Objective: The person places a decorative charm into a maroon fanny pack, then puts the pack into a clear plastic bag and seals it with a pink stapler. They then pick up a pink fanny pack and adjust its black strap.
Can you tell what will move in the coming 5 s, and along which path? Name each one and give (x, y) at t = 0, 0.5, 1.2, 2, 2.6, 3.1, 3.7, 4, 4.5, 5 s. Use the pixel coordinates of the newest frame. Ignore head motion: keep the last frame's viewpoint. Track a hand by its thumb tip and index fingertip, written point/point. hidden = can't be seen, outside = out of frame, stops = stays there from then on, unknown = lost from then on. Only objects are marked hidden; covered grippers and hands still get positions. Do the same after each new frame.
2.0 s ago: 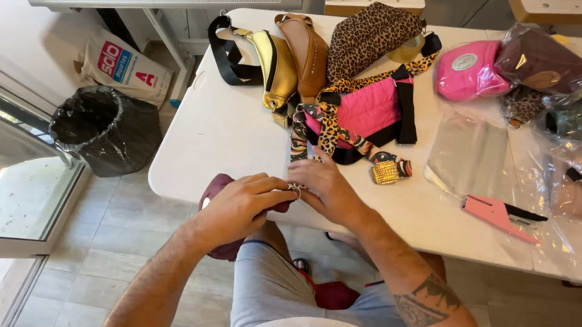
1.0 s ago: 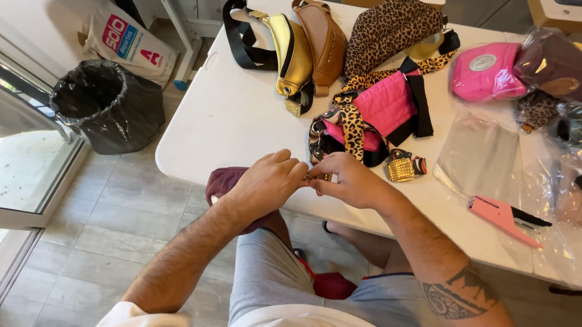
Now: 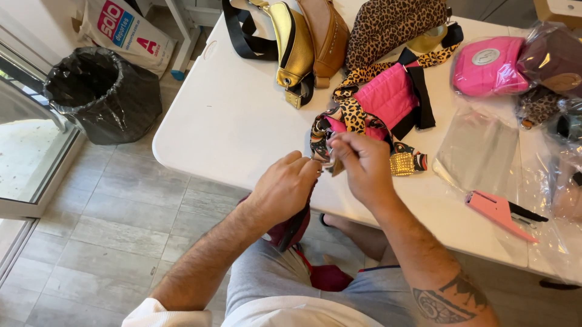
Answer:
maroon quilted fanny pack: (286, 223) (207, 118) (244, 105) stops
multicolored patterned strap with gold ends: (321, 136) (384, 147) (390, 125) (534, 199) (529, 192) (406, 177) (366, 211) (384, 198) (425, 259) (417, 218)
left hand: (318, 172)/(314, 175) (293, 84)/(301, 85) (349, 121)/(355, 121) (424, 130)/(377, 127) (338, 150)/(336, 138) (381, 214)/(374, 222) (311, 215)/(321, 203) (308, 291)/(319, 266) (411, 261)/(424, 250) (391, 262)/(406, 261)
right hand: (330, 140)/(327, 153) (473, 110)/(464, 116) (477, 126)/(484, 117) outside outside (503, 141)/(482, 100) (411, 195)/(419, 204) (537, 156)/(479, 161) (452, 299)/(476, 298) (465, 205)/(449, 184)

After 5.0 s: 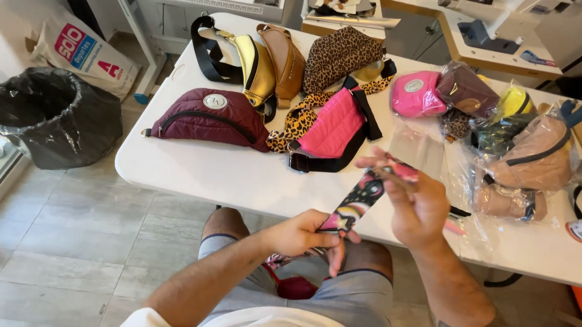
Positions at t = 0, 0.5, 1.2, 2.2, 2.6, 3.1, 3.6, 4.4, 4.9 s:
maroon quilted fanny pack: (210, 119) (210, 119) (210, 119) (210, 119) (210, 119) (210, 119) (205, 119) (149, 120) (248, 274)
multicolored patterned strap with gold ends: (359, 200) (341, 248) (346, 214) (311, 226) (303, 223) (389, 256) (340, 267) (311, 256) (314, 260)
left hand: (342, 242)/(355, 243) (301, 227)/(309, 194) (299, 234)/(315, 239) (281, 216)/(314, 205) (309, 232)/(298, 206) (349, 252)/(356, 201) (143, 122)/(132, 115) (85, 121)/(75, 116) (292, 241)/(290, 238)
right hand: (390, 181)/(378, 166) (364, 247)/(382, 268) (343, 249)/(362, 224) (314, 243)/(312, 243) (330, 260)/(343, 224) (372, 248)/(363, 260) (320, 272)/(314, 264) (288, 256)/(294, 246) (279, 264)/(297, 246)

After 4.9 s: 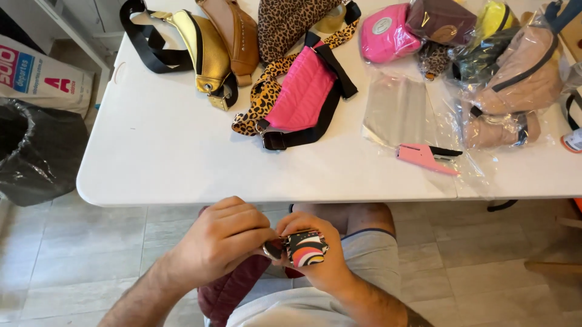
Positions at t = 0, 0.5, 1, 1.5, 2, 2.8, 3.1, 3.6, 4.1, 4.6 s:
maroon quilted fanny pack: (232, 286) (248, 262) (246, 255) (314, 117) (292, 159) (291, 155) (316, 148) (294, 193) (291, 211) (276, 203)
multicolored patterned strap with gold ends: (306, 249) (321, 223) (353, 186) (369, 150) (366, 154) hidden hidden (287, 202) hidden hidden
left hand: (270, 242)/(271, 236) (279, 261)/(289, 255) outside (297, 184)/(293, 167) (296, 182)/(298, 185) (290, 177)/(296, 165) (315, 213)/(314, 194) (268, 206)/(272, 188) (295, 225)/(277, 210) (280, 166)/(270, 169)
right hand: (269, 262)/(284, 239) (291, 240)/(300, 213) (321, 204)/(333, 204) (336, 149)/(352, 143) (351, 160)/(362, 155) (305, 180)/(305, 181) (285, 188)/(285, 183) (295, 217)/(279, 187) (300, 191)/(301, 183) (286, 185)/(288, 186)

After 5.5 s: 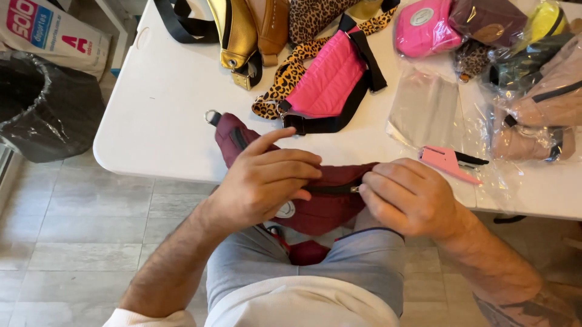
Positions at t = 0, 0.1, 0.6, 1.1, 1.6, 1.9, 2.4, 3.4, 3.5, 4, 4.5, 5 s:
maroon quilted fanny pack: (305, 189) (307, 188) (326, 218) (437, 161) (372, 159) (363, 152) (364, 151) (360, 141) (360, 137) (361, 135) (362, 147) (362, 147)
pink stapler: (450, 163) (450, 163) (450, 163) (450, 163) (450, 163) (450, 163) (450, 163) (449, 159) (447, 158) (437, 158) outside (547, 189)
left hand: (315, 196)/(299, 192) (302, 190)/(298, 184) (332, 255)/(329, 236) (324, 280)/(320, 238) (358, 241)/(356, 193) (358, 184)/(354, 161) (362, 183)/(357, 166) (359, 187)/(364, 165) (358, 185)/(364, 159) (350, 200)/(364, 186) (347, 247)/(354, 243) (475, 201)/(486, 195)
right hand: (363, 187)/(367, 191) (382, 180)/(383, 184) (393, 206)/(387, 190) (512, 107)/(527, 108) (370, 223)/(357, 210) (364, 183)/(375, 172) (353, 197)/(352, 179) (446, 174)/(470, 156) (434, 164)/(451, 146) (435, 169)/(444, 146) outside (557, 173)/(578, 187)

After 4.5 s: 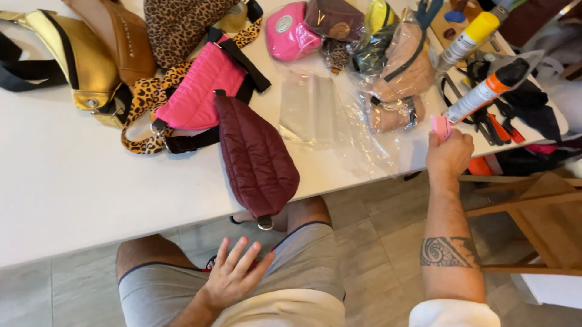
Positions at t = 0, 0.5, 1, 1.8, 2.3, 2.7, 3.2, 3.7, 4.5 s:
pink stapler: (442, 129) (419, 151) stops
clear plastic bag: (368, 141) (368, 141) (360, 163) (291, 186) (257, 225) (79, 253) (160, 257) (132, 218) (162, 211)
left hand: (269, 263)/(273, 257) (367, 180)/(374, 172) (375, 164)/(374, 162) (190, 119)/(196, 131) (169, 229)/(158, 185) (68, 236)/(1, 225) (118, 240)/(120, 201) (212, 240)/(214, 231) (58, 204)/(67, 203)
right hand: (434, 131)/(448, 136) (421, 137)/(437, 143) (406, 214)/(420, 170) (369, 178)/(372, 175) (302, 161)/(303, 169) (171, 261)/(168, 226) (191, 239)/(182, 227) (135, 238)/(131, 220) (190, 155)/(135, 143)

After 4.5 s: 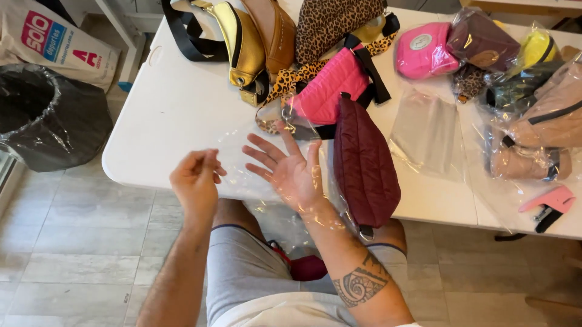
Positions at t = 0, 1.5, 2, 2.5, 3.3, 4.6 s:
maroon quilted fanny pack: (366, 165) (386, 294) (306, 317) (317, 270) (297, 264) (288, 233)
clear plastic bag: (277, 182) (210, 142) (210, 142) (210, 142) (223, 149) (240, 182)
left hand: (211, 151)/(216, 152) (352, 326)/(361, 244) outside/(325, 315) (276, 249)/(275, 231) (248, 187)/(249, 186) (264, 226)/(272, 229)
right hand: (322, 141)/(281, 119) (396, 288)/(391, 274) (319, 303)/(312, 307) unknown

